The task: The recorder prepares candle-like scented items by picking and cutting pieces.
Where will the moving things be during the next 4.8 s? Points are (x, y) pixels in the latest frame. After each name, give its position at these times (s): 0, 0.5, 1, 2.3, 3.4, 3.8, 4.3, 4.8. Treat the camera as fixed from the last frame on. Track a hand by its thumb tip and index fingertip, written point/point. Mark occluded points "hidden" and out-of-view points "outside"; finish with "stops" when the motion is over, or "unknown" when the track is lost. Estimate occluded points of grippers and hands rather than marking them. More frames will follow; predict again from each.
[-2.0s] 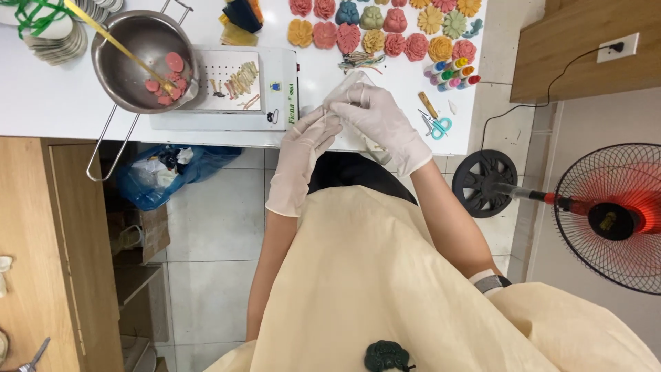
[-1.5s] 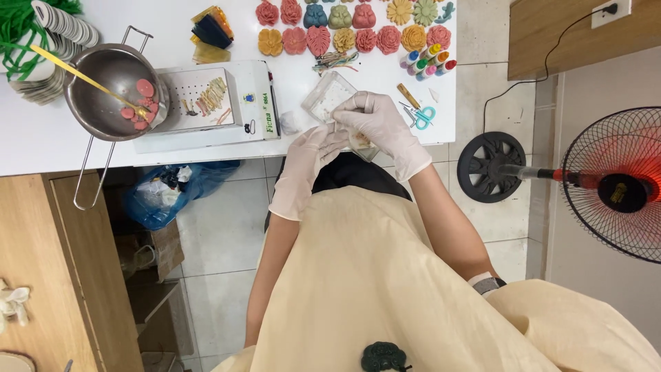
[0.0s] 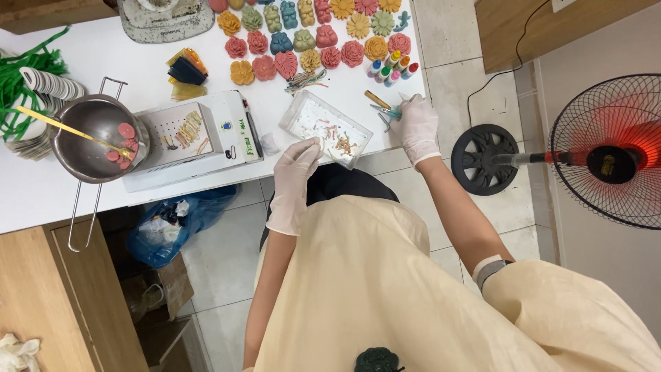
small teal-handled scissors: (393, 114) (365, 141) (320, 160) (327, 163) (335, 162) (338, 162) (342, 160) (353, 152)
short wick piece: (321, 144) (322, 142) (314, 143) (322, 141) (332, 139) (331, 135) (331, 130) (325, 136)
left hand: (316, 148)/(316, 141) (320, 147)/(315, 138) (317, 150)/(316, 137) (320, 154)/(320, 142) (328, 149)/(328, 138) (322, 145)/(324, 129) (317, 142)/(326, 134) (315, 139)/(320, 132)
right hand: (397, 117)/(401, 114) (369, 144)/(362, 151) (321, 177)/(324, 174) (327, 173)/(338, 179) (332, 170)/(336, 177) (340, 164)/(333, 165) (340, 161)/(336, 167) (357, 149)/(349, 167)

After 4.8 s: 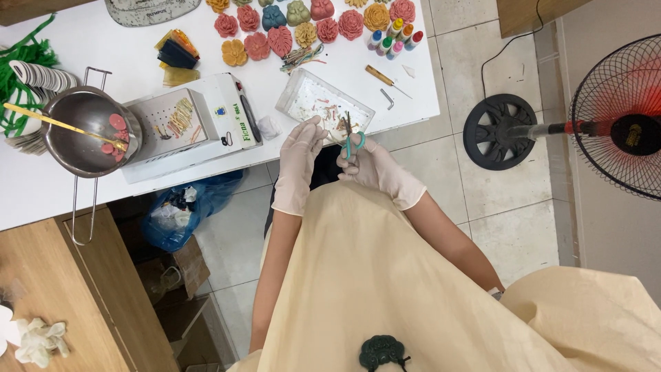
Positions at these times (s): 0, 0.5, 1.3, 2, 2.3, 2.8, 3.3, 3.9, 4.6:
small teal-handled scissors: (350, 138) (339, 148) (333, 142) (335, 143) (336, 144) (347, 138) (353, 136) (346, 139) (345, 143)
short wick piece: (321, 122) (325, 123) (326, 120) (331, 122) (332, 123) (321, 123) (163, 139) (156, 134) hidden
left hand: (311, 126)/(316, 118) (318, 130)/(318, 119) (325, 131)/(324, 120) (330, 134)/(330, 122) (329, 134)/(329, 122) (318, 131)/(315, 122) (169, 147)/(160, 146) (161, 135)/(161, 143) (228, 140)/(222, 136)
right hand: (355, 135)/(347, 154) (332, 154)/(340, 161) (331, 158)/(346, 160) (334, 157)/(350, 160) (334, 156)/(347, 161) (346, 144)/(341, 148) (353, 141)/(355, 151) (347, 145)/(349, 154) (343, 144)/(345, 155)

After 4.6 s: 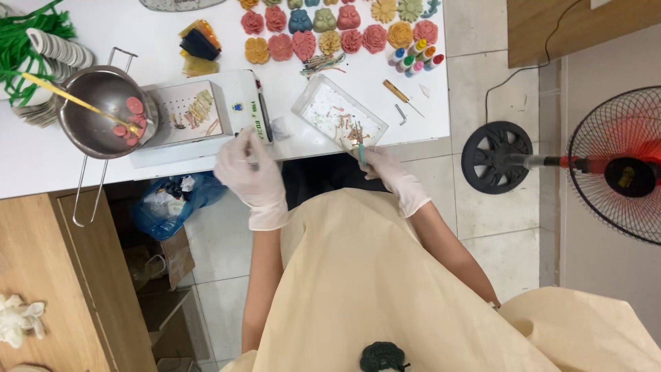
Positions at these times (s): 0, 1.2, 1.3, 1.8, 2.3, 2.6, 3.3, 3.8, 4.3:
small teal-handled scissors: (360, 150) (418, 123) (416, 120) (411, 98) (377, 107) (361, 106) (359, 108) (370, 103) (358, 142)
left hand: (254, 133)/(249, 129) (347, 117)/(343, 113) (349, 113)/(344, 109) (339, 104)/(340, 99) (350, 114)/(347, 104) (348, 119)/(347, 109) (346, 123)/(348, 117) (348, 131)/(348, 121) (345, 126)/(345, 114)
right hand: (359, 151)/(358, 161) (416, 135)/(431, 131) (416, 130)/(431, 125) (403, 110)/(417, 111) (368, 117)/(365, 110) (355, 118)/(351, 118) (358, 121)/(357, 121) (366, 117)/(364, 115) (358, 151)/(355, 157)

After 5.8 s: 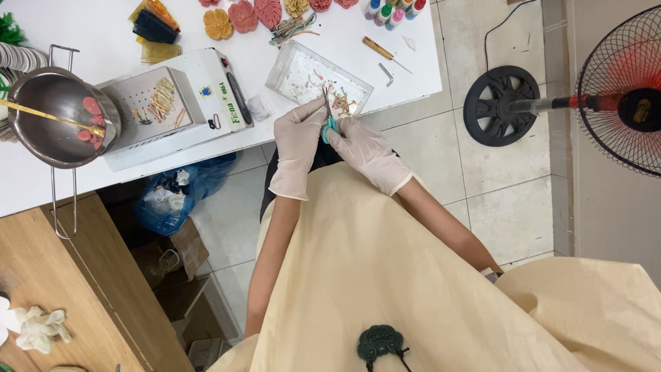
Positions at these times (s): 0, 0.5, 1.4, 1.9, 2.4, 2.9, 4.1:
small teal-handled scissors: (329, 120) (339, 113) (383, 76) (374, 74) (377, 75) (386, 81) hidden
short wick piece: (325, 97) (324, 96) (183, 99) (145, 114) hidden hidden hidden
left hand: (323, 110)/(324, 97) (321, 106)/(321, 94) (191, 112)/(181, 101) (150, 123)/(140, 118) (133, 134)/(126, 127) (320, 219)/(290, 184) (305, 123)/(302, 120)
right hand: (325, 131)/(343, 138) (333, 122)/(337, 135) (382, 88)/(400, 81) (375, 90)/(392, 82) (377, 89)/(394, 82) (392, 91)/(395, 88) (337, 73)/(345, 69)

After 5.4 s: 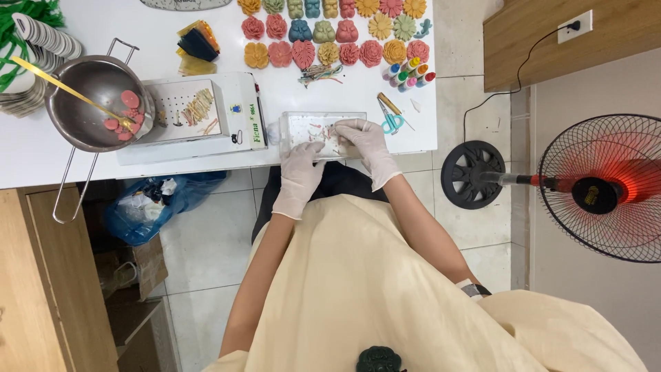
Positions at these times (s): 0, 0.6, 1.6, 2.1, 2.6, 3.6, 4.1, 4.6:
thin reddish wick strand: (330, 129) (328, 135) (324, 66) (321, 66) hidden hidden hidden hidden
left hand: (319, 159)/(323, 149) (326, 143)/(321, 142) (322, 136)/(319, 121) (318, 133)/(317, 115) (315, 135)/(315, 121) (315, 137)/(314, 124) (306, 141)/(304, 127) (302, 156)/(301, 144)
right hand: (339, 129)/(337, 127) (334, 139)/(333, 137) (328, 69)/(333, 66) (324, 69)/(330, 64) (324, 79)/(321, 59) (326, 83)/(330, 71) (354, 124)/(357, 119) (350, 138)/(359, 130)

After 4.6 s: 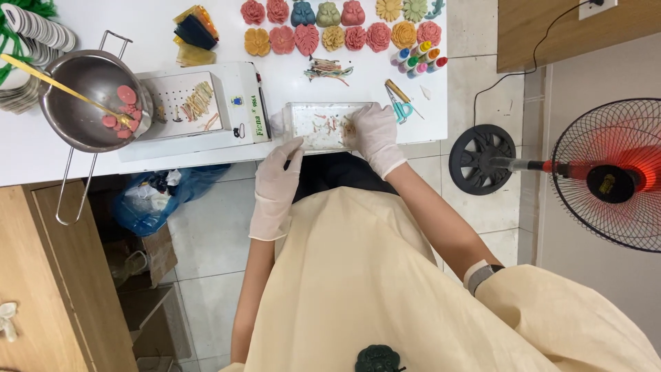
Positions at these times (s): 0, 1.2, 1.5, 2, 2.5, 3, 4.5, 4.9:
thin tan wick strand: hidden (340, 132) (336, 131) (341, 84) (326, 65) (337, 79) stops
left hand: (301, 153)/(300, 141) (331, 137)/(334, 136) (329, 137)/(331, 137) (311, 126)/(316, 124) (301, 131)/(303, 123) (293, 131)/(297, 123) (329, 126)/(330, 121) (314, 129)/(315, 122)
right hand: (351, 131)/(360, 122) (349, 139)/(346, 136) (344, 141)/(342, 135) (347, 103)/(346, 100) (331, 70)/(336, 65) (358, 103)/(369, 101) (344, 120)/(337, 118) (341, 129)/(338, 117)

